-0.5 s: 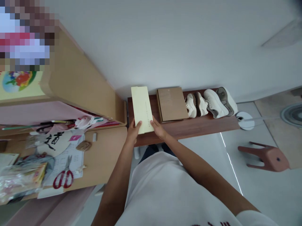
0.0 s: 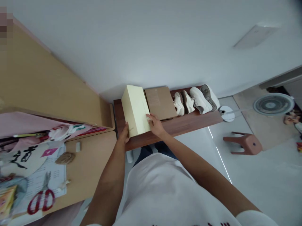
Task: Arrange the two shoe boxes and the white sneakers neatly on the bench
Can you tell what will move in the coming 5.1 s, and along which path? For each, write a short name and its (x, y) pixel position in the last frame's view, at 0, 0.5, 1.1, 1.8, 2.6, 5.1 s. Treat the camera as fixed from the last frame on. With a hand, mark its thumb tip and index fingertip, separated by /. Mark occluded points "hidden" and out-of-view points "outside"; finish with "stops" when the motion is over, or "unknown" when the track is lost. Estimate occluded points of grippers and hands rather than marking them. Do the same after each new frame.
pale yellow shoe box: (135, 110) (127, 110) (130, 111) stops
left hand: (128, 122)/(133, 124) (119, 123)/(118, 122) (122, 122)/(119, 120) (132, 116)/(121, 111) (153, 110)/(149, 110) (154, 111)/(154, 113)
right hand: (146, 120)/(146, 114) (137, 124)/(140, 116) (139, 124)/(141, 118) (153, 117)/(156, 107) (169, 110)/(172, 102) (178, 108)/(177, 100)

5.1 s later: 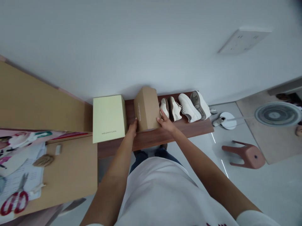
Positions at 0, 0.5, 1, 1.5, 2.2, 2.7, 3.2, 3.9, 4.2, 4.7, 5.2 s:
brown shoe box: (147, 109) (143, 107) (142, 110) stops
left hand: (136, 118)/(139, 120) (132, 117)/(134, 118) (129, 121)/(129, 118) (130, 121)/(130, 119) (131, 121)/(129, 118) (143, 121)/(136, 115) (169, 119)/(164, 113) (166, 124)/(163, 120) (167, 122)/(166, 118) (167, 120)/(167, 118) (165, 121)/(166, 119)
right hand: (156, 117)/(158, 108) (160, 115)/(160, 108) (154, 116)/(153, 112) (151, 118)/(153, 115) unknown

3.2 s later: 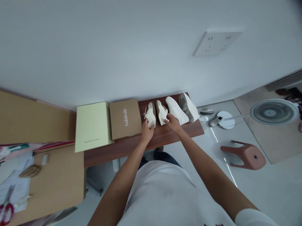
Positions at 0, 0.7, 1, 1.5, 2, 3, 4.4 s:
left hand: (153, 125)/(149, 118) (154, 128)/(151, 124) (154, 127)/(153, 123) (153, 125)/(154, 123) (152, 125)/(153, 124) (182, 125)/(179, 123) (185, 119)/(183, 117)
right hand: (163, 120)/(167, 113) (165, 125)/(165, 122) (166, 122)/(166, 121) (164, 123)/(162, 122) (164, 123)/(161, 122) (195, 122)/(196, 116) (191, 118)/(189, 114)

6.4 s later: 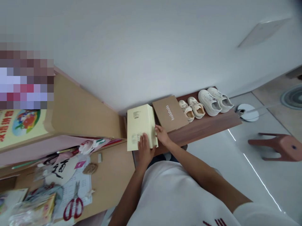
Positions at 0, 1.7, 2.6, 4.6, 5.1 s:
brown shoe box: (169, 114) (175, 114) (168, 112) stops
large white sneaker: (220, 99) (220, 99) (220, 99) (230, 93) (224, 95)
left hand: (155, 145)/(147, 134) (198, 129)/(190, 117) (194, 119)/(188, 112) unknown
right hand: (154, 125)/(152, 124) (181, 115)/(175, 122) (201, 112)/(201, 110) (238, 99)/(236, 102) (234, 102)/(232, 105)

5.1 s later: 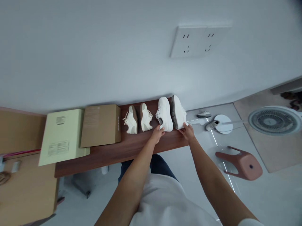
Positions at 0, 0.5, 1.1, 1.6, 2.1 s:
left hand: (165, 127)/(164, 124) (165, 132)/(162, 127) (151, 145)/(150, 136) (70, 170)/(76, 164) (34, 173)/(44, 163)
right hand: (184, 122)/(185, 125) (184, 126)/(186, 126) (183, 132)/(187, 129) (111, 151)/(111, 140) (112, 147)/(107, 139)

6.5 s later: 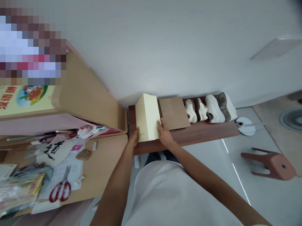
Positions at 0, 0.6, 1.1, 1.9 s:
pale yellow shoe box: (148, 117) (141, 116) (142, 118) (144, 118)
left hand: (139, 126)/(143, 128) (134, 127)/(133, 126) (135, 128)/(131, 126) (158, 122)/(151, 117)
right hand: (157, 128)/(155, 121) (151, 127)/(155, 118) (151, 128)/(155, 119) (176, 119)/(180, 110)

